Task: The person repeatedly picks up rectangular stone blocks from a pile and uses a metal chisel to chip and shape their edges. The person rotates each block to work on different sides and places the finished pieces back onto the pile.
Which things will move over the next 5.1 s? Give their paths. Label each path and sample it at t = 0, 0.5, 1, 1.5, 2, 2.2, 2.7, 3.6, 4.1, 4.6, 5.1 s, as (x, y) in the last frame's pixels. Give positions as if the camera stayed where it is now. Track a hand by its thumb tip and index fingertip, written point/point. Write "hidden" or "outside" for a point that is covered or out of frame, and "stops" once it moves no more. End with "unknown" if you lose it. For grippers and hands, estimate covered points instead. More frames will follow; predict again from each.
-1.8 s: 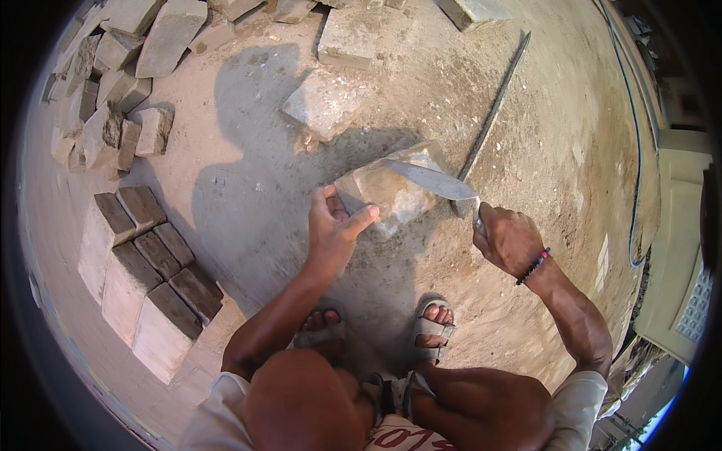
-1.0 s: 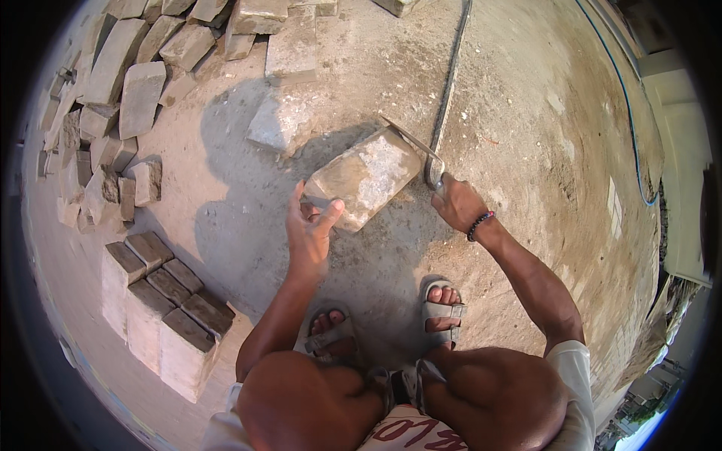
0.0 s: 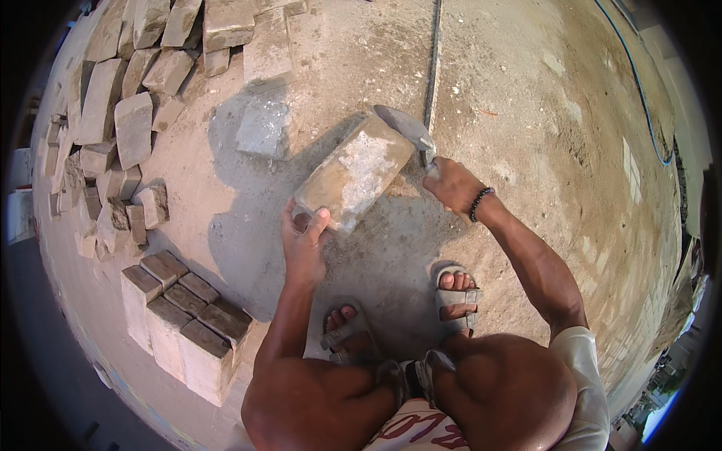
metal trowel: (408, 131) (407, 168) (458, 127) (472, 104) (447, 102) (467, 73) (455, 113) (407, 85) (359, 163) (399, 156) (411, 98)
stone block with white mortar patch: (354, 173) (363, 175) (413, 159) (406, 152) (418, 133) (409, 138) (378, 150) (360, 173) (360, 173) (369, 171) (343, 170)
left hand: (322, 211)/(297, 199) (338, 202)/(313, 182) (395, 183)/(366, 134) (409, 180)/(365, 153) (424, 163)/(376, 137) (416, 164)/(368, 139) (386, 171)/(346, 136) (301, 229)/(286, 202) (340, 237)/(316, 213) (373, 215)/(336, 190) (353, 206)/(315, 185)
right hand: (424, 182)/(437, 172) (435, 228)/(443, 211) (457, 214)/(466, 207) (491, 194)/(504, 180) (476, 171)/(488, 157) (481, 174)/(492, 159) (480, 188)/(493, 176) (436, 163)/(451, 149) (412, 214)/(414, 196) (443, 189)/(448, 174) (422, 240)/(429, 210)

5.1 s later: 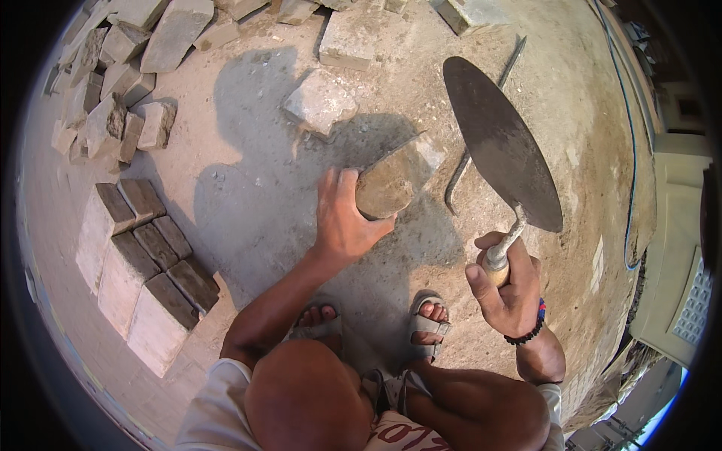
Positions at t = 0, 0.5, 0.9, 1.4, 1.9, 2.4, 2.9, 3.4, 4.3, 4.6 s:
metal trowel: (505, 152) (452, 169) (462, 144) (424, 194) (481, 165) (476, 178) (514, 133) (412, 148) (489, 144) (487, 193)
stone block with white mortar patch: (397, 177) (410, 178) (401, 176) (404, 175) (419, 173) (433, 163) (427, 158) (369, 129) (411, 184) (391, 204)
left hand: (382, 212)/(358, 178) (402, 210)/(377, 175) (391, 210)/(363, 178) (393, 212)/(364, 175) (421, 197)/(394, 151) (439, 188)/(414, 138) (419, 188)/(390, 137) (348, 147)/(317, 115) (377, 219)/(377, 169) (340, 237)/(359, 223)
right hand: (466, 270)/(478, 246) (457, 246)/(468, 236) (471, 223)/(483, 208) (445, 254)/(455, 222) (483, 217)/(494, 210) (505, 235)/(517, 229) (502, 206)/(513, 201) (407, 230)/(422, 212) (477, 211)/(485, 207) (481, 257)/(489, 249)

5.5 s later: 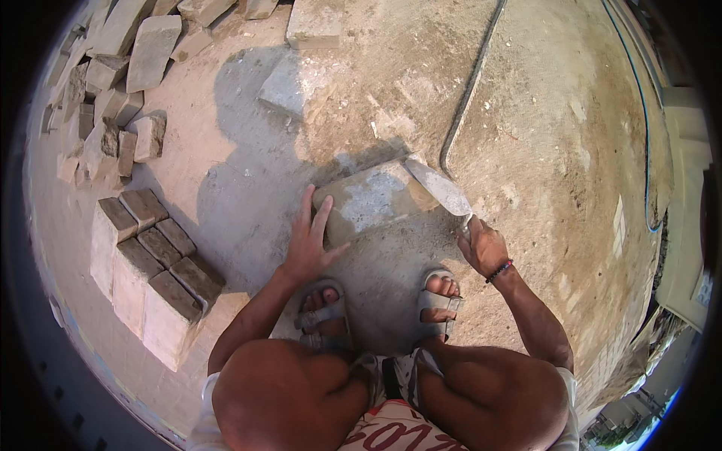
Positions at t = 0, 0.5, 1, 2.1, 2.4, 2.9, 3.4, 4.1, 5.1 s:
metal trowel: (441, 189) (419, 195) (456, 141) (456, 146) (455, 135) (387, 204) (467, 143) (388, 173) (377, 207)
left hand: (345, 244)/(329, 197) (344, 235)/(309, 189) (349, 235)/(312, 187) (350, 233)/(316, 190) (330, 209)/(318, 193) (284, 198)/(287, 184) (308, 198)/(308, 183) (309, 166)/(306, 172) (279, 206)/(277, 183)
right hand: (461, 235)/(470, 222) (454, 233)/(457, 217) (477, 192)/(485, 180) (503, 186)/(505, 177) (493, 183)/(497, 175) (446, 223)/(445, 213) (504, 193)/(506, 183) (427, 236)/(426, 209) (450, 218)/(418, 199)

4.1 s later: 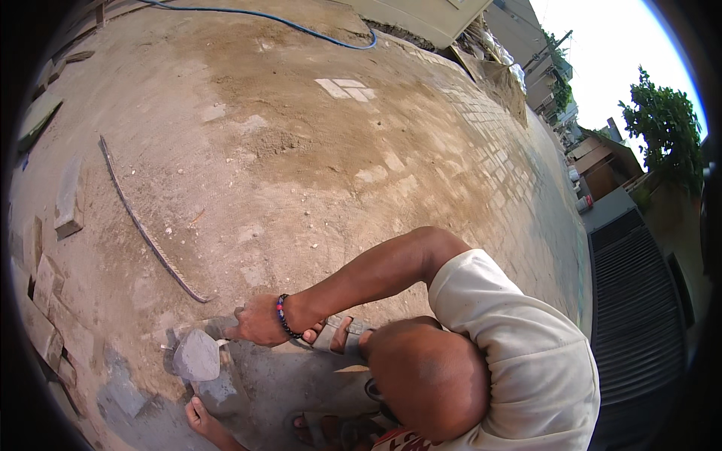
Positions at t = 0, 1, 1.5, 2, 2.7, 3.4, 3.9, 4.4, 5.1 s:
metal trowel: (197, 355) (228, 367) (241, 381) (221, 385) (208, 287) (202, 283) (197, 322) (193, 336) (187, 253)
stone block with white mortar patch: (203, 366) (203, 366) (203, 366) (203, 366) (203, 366) (203, 366) (205, 347) (212, 356) (199, 389)
left hand: (193, 399)/(199, 401) (220, 435)/(203, 429) (220, 426)/(204, 421) (222, 419)/(206, 413) (210, 410)/(204, 404) (190, 395)/(174, 392) (242, 361)/(187, 359) (240, 359)/(188, 360) (191, 396)/(180, 378)
right hand: (257, 336)/(235, 330) (244, 315)/(222, 338) (237, 321)/(221, 345) (221, 327)/(204, 347) (255, 311)/(251, 297) (252, 304)/(245, 290) (253, 334)/(245, 322) (245, 343)/(240, 327) (237, 303)/(233, 292)

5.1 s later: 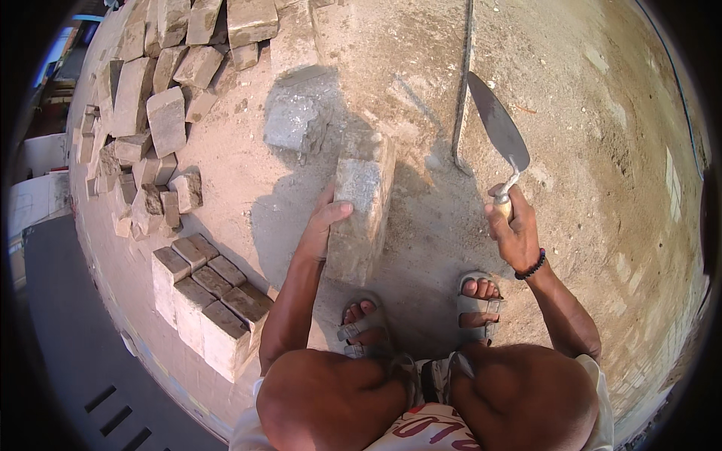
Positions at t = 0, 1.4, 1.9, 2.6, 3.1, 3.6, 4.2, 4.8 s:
metal trowel: (500, 126) (437, 112) (408, 143) (422, 122) (520, 73) (502, 24) (453, 39) (410, 72)
stone block with white mortar patch: (361, 205) (308, 278) (147, 304) (150, 287) stops
tan rectangular stone block: (253, 18) (253, 18) (253, 18) (253, 18) (246, 18) (251, 8) (335, 50) (359, 60)
left hand: (348, 203)/(354, 173) (296, 289)/(302, 216) (169, 315)/(132, 277) (180, 246)/(152, 187) (269, 21)/(249, 56) (262, 16)/(247, 47) (367, 63)/(311, 86) (325, 61)/(304, 71)
right hand: (484, 210)/(488, 197) (463, 177)/(468, 169) (446, 195)/(447, 185) (491, 176)/(501, 152) (556, 116)/(563, 105) (539, 62)/(539, 56) (486, 86)/(478, 73) (437, 115)/(436, 108)

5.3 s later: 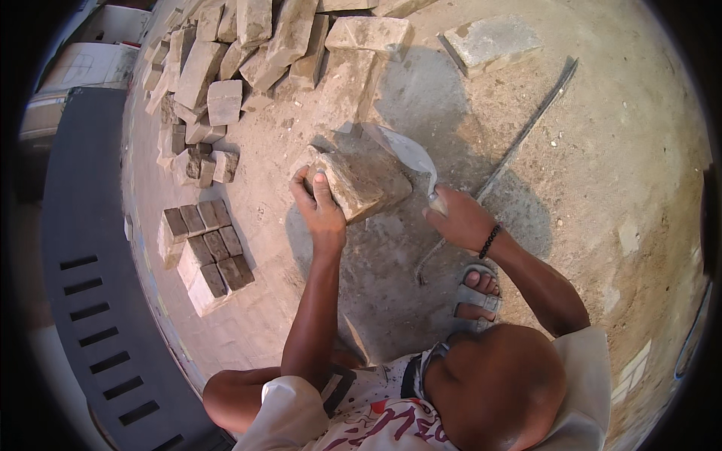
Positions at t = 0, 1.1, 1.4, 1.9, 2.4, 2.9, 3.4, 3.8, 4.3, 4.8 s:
metal trowel: (410, 152) (341, 188) (353, 167) (404, 150) (380, 143) (365, 210) (428, 168) (422, 150) (374, 116) (370, 151)
tan rectangular stone block: (361, 183) (346, 199) (339, 201) (354, 191) (348, 201) (345, 205) (346, 197) (352, 196) (343, 200) (344, 201)
left hand: (318, 171)/(311, 163) (309, 203)/(303, 193) (306, 205)/(303, 197) (316, 194)/(311, 187) (303, 211)/(306, 202) (308, 219)/(310, 208) (312, 205)/(311, 192) (313, 206)/(312, 194) stops
right hand: (426, 214)/(434, 199) (402, 227)/(409, 208) (401, 223)/(407, 205) (428, 196)/(434, 179) (415, 193)/(422, 177) (420, 239)/(427, 222) (451, 209)/(456, 192) (451, 201)/(456, 183) (417, 192)/(421, 171) (415, 197)/(420, 175)

